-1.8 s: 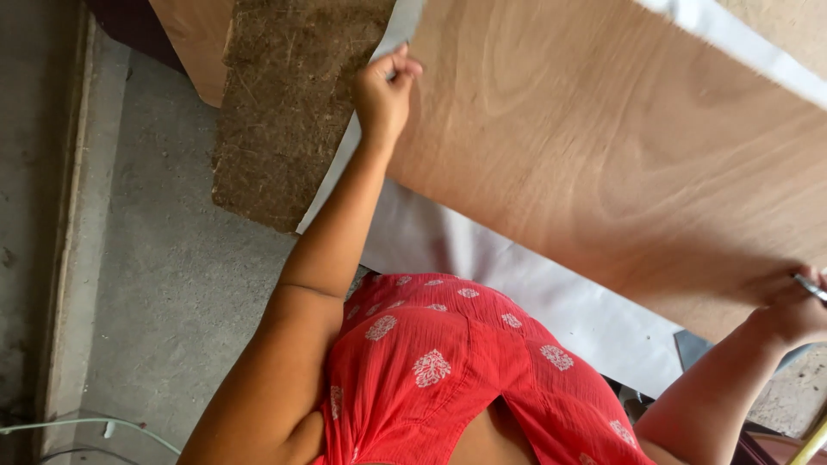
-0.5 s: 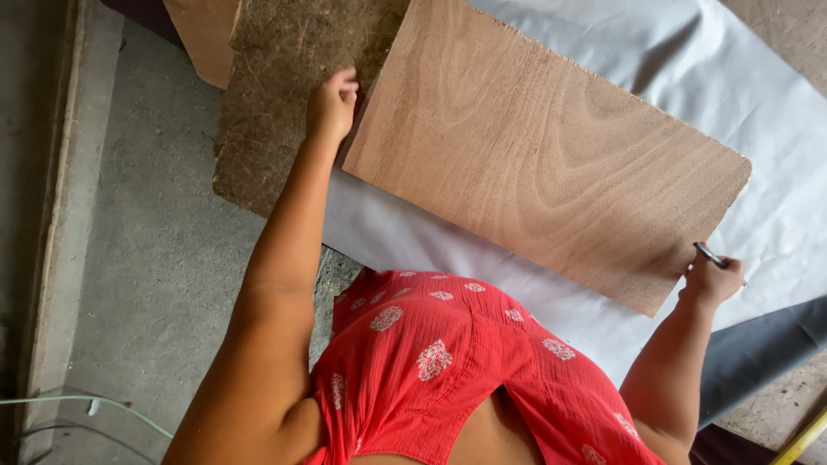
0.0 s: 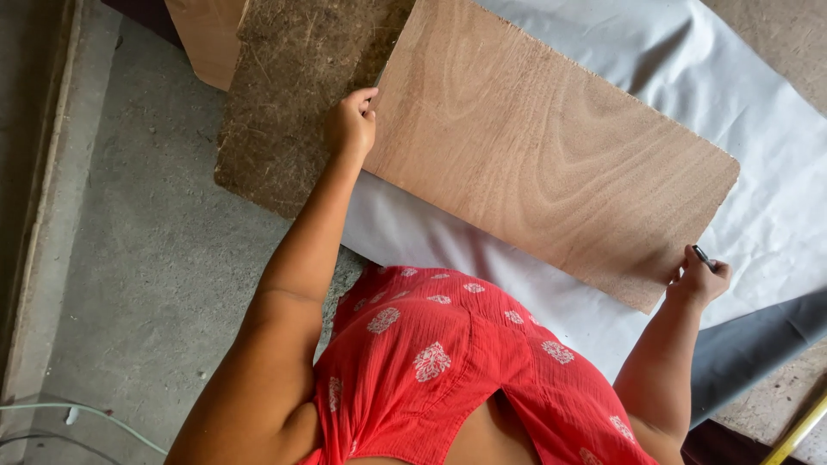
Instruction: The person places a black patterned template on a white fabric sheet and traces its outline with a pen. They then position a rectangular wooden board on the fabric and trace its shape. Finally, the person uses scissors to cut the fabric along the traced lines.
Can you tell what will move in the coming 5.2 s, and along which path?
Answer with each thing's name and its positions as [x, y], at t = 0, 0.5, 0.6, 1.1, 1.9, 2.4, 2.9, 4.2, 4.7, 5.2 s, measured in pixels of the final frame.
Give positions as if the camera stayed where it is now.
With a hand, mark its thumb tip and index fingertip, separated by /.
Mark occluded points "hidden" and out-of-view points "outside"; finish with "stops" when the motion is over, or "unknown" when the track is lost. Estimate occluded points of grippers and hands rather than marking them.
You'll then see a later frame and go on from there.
rectangular plywood board: [543, 145] [530, 151] [524, 152] [536, 169] [536, 169] [536, 170] [532, 175] [537, 187] [527, 184] [524, 187]
black pen: [706, 258] [696, 266] [688, 271] [648, 406] [657, 415] [658, 328] [662, 324] [674, 344] [656, 318] [664, 291]
white fabric sheet with dark grey reverse: [659, 84] [659, 84] [659, 84] [723, 252] [722, 275] [730, 283] stops
left hand: [366, 113]/[374, 91] [358, 107]/[363, 87] [355, 115]/[352, 90] [339, 187]/[325, 186] [339, 189]/[329, 186] [333, 169]/[327, 163] [352, 177]/[339, 163] [352, 174]/[339, 158] [350, 175]/[338, 161] [352, 146]/[346, 134]
right hand: [689, 248]/[710, 267] [676, 254]/[697, 267] [674, 257]/[692, 268] [643, 395]/[652, 408] [645, 393]/[655, 408] [659, 312]/[662, 316] [656, 301]/[662, 318] [676, 325]/[667, 342] [649, 304]/[657, 323] [660, 284]/[665, 294]

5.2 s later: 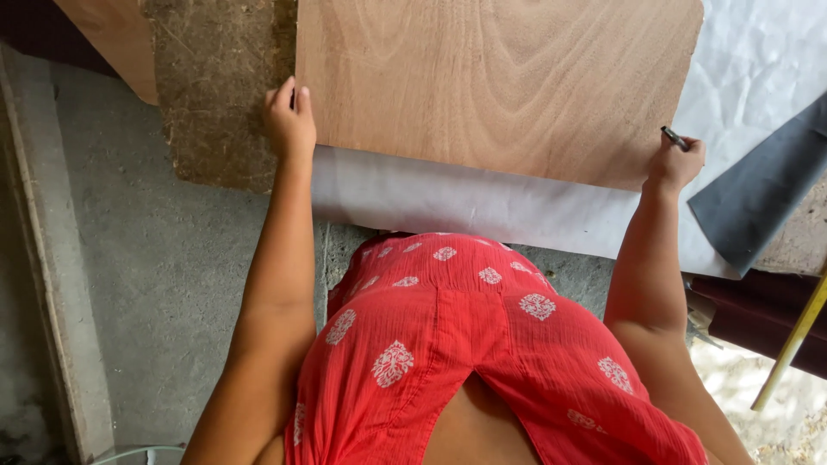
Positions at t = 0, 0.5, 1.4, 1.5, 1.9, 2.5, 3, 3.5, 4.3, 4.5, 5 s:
rectangular plywood board: [494, 67] [492, 64] [484, 79] [481, 82] [478, 81] [482, 82] [481, 76] [458, 71] [377, 46] [363, 42] [371, 49]
black pen: [676, 138] [679, 136] [676, 150] [672, 151] [663, 168] [654, 199] [671, 186] [739, 106] outside outside outside
left hand: [301, 88]/[291, 78] [321, 86]/[288, 68] [321, 106]/[288, 87] [320, 107]/[288, 87] [304, 121]/[276, 99] [303, 139]/[283, 121] [300, 144]/[285, 134] [345, 36]/[299, 14] [317, 108]/[285, 86] [303, 107]/[289, 90] [318, 120]/[279, 96]
right hand: [670, 133]/[677, 141] [660, 115]/[687, 139] [658, 132]/[686, 153] [654, 132]/[682, 154] [648, 147]/[661, 162] [643, 190]/[658, 202] [670, 171]/[664, 187] [733, 84]/[714, 128] outside outside outside

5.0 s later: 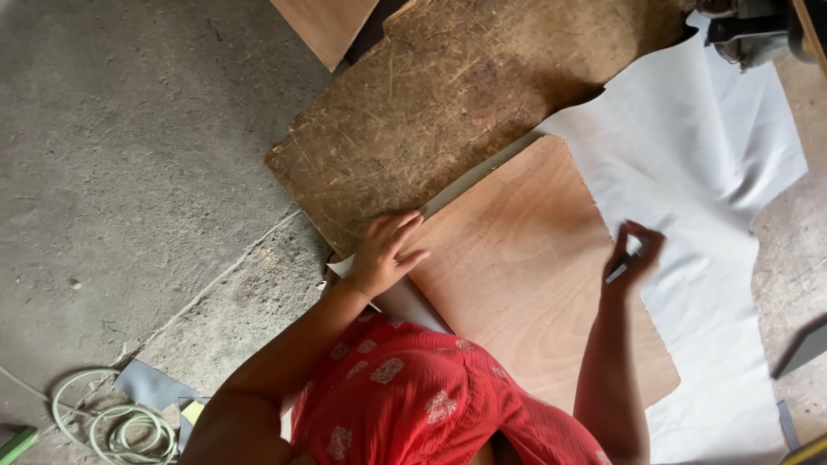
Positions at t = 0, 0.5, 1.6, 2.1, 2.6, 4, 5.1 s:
rectangular plywood board: [532, 287] [531, 281] [536, 272] [535, 270] [543, 288] stops
black pen: [623, 265] [645, 413] [645, 428] [644, 423] [693, 434] [632, 127] [709, 357]
left hand: [427, 252]/[422, 217] [400, 266]/[398, 237] [397, 258]/[401, 244] [402, 259]/[386, 225] [434, 271]/[435, 245] [541, 241]/[557, 203] [542, 244]/[561, 213]
right hand: [627, 234]/[641, 238] [648, 397]/[649, 412] [636, 410]/[652, 425] [630, 402]/[652, 421] [712, 426]/[710, 419] [613, 122]/[606, 129] [704, 348]/[698, 347]

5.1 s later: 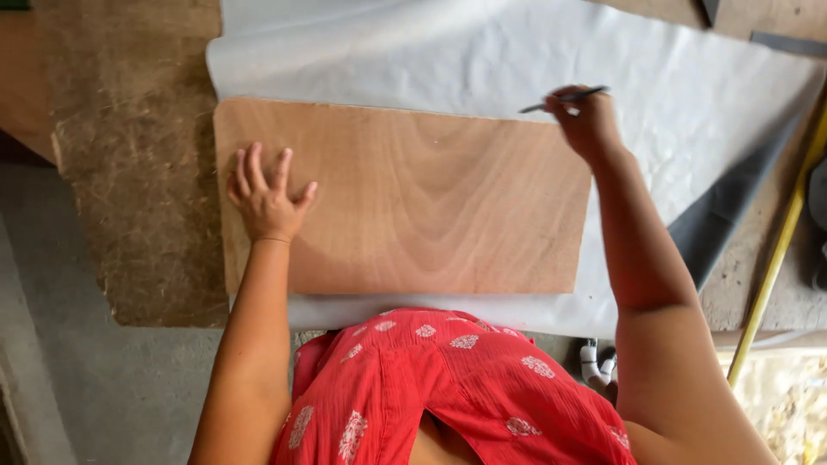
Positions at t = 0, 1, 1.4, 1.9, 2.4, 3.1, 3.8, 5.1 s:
black pen: [566, 99] [618, 228] [621, 295] [598, 342] [602, 264] [591, 282] [609, 94] [563, 108]
left hand: [314, 181]/[288, 151] [317, 181]/[292, 150] [311, 181]/[287, 152] [287, 363]/[281, 353] [345, 333]/[346, 326] [414, 276]/[392, 248] [411, 268]/[387, 248] [430, 192]/[391, 175]
right hand: [552, 99]/[552, 102] [605, 219]/[607, 221] [608, 284]/[606, 286] [588, 334]/[582, 337] [589, 261]/[590, 272] [583, 271]/[595, 277] [610, 97]/[612, 112] [546, 111]/[559, 114]

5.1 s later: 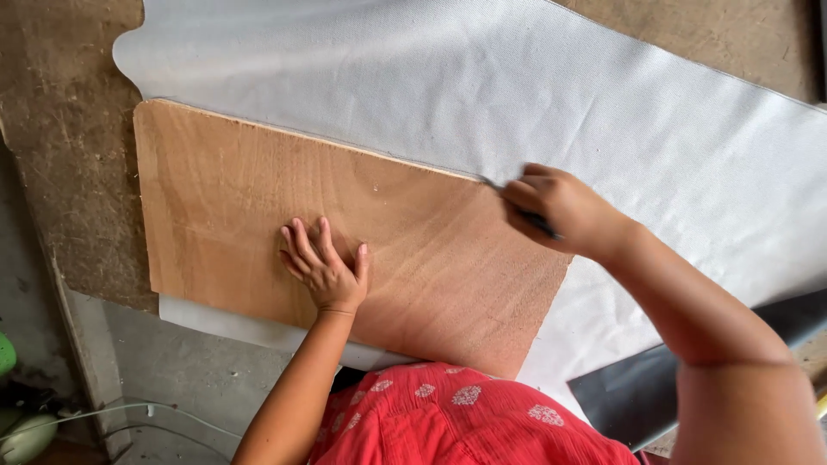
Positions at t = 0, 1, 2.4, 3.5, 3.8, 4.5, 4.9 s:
black pen: [521, 208] [630, 253] [632, 268] [631, 289] [635, 300] [213, 155] [106, 67]
left hand: [365, 246]/[322, 219] [367, 250]/[322, 223] [366, 249]/[322, 222] [366, 249]/[321, 223] [366, 245]/[326, 223] [181, 200]/[147, 179] [185, 201]/[154, 175]
right hand: [498, 206]/[514, 214] [609, 238]/[615, 252] [617, 250]/[625, 269] [613, 270]/[611, 283] [621, 287]/[614, 287] [195, 145]/[202, 146] [103, 73]/[109, 77]

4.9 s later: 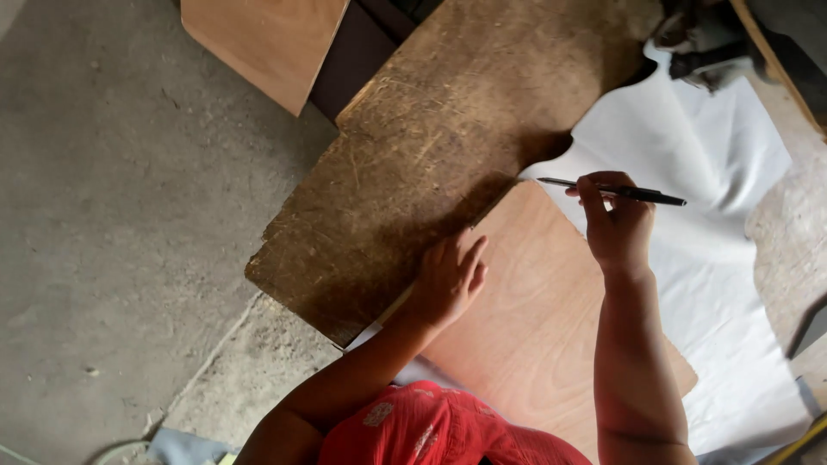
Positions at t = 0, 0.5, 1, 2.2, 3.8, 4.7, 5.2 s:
rectangular plywood board: [532, 329] [532, 329] [532, 329] [544, 335] outside hidden hidden
black pen: [612, 191] [576, 170] [592, 170] [635, 430] hidden hidden hidden
white fabric sheet with dark grey reverse: [678, 265] [678, 265] [678, 265] [678, 265] [678, 265] [594, 315] [580, 332]
left hand: [482, 267]/[488, 240] [481, 271]/[489, 248] [482, 270]/[489, 247] [458, 244]/[448, 220] [801, 276]/[795, 252] [418, 390]/[410, 371] [405, 379]/[393, 376]
right hand: [584, 180]/[581, 183] [548, 166]/[544, 180] [562, 163]/[557, 178] [638, 411]/[640, 424] unknown

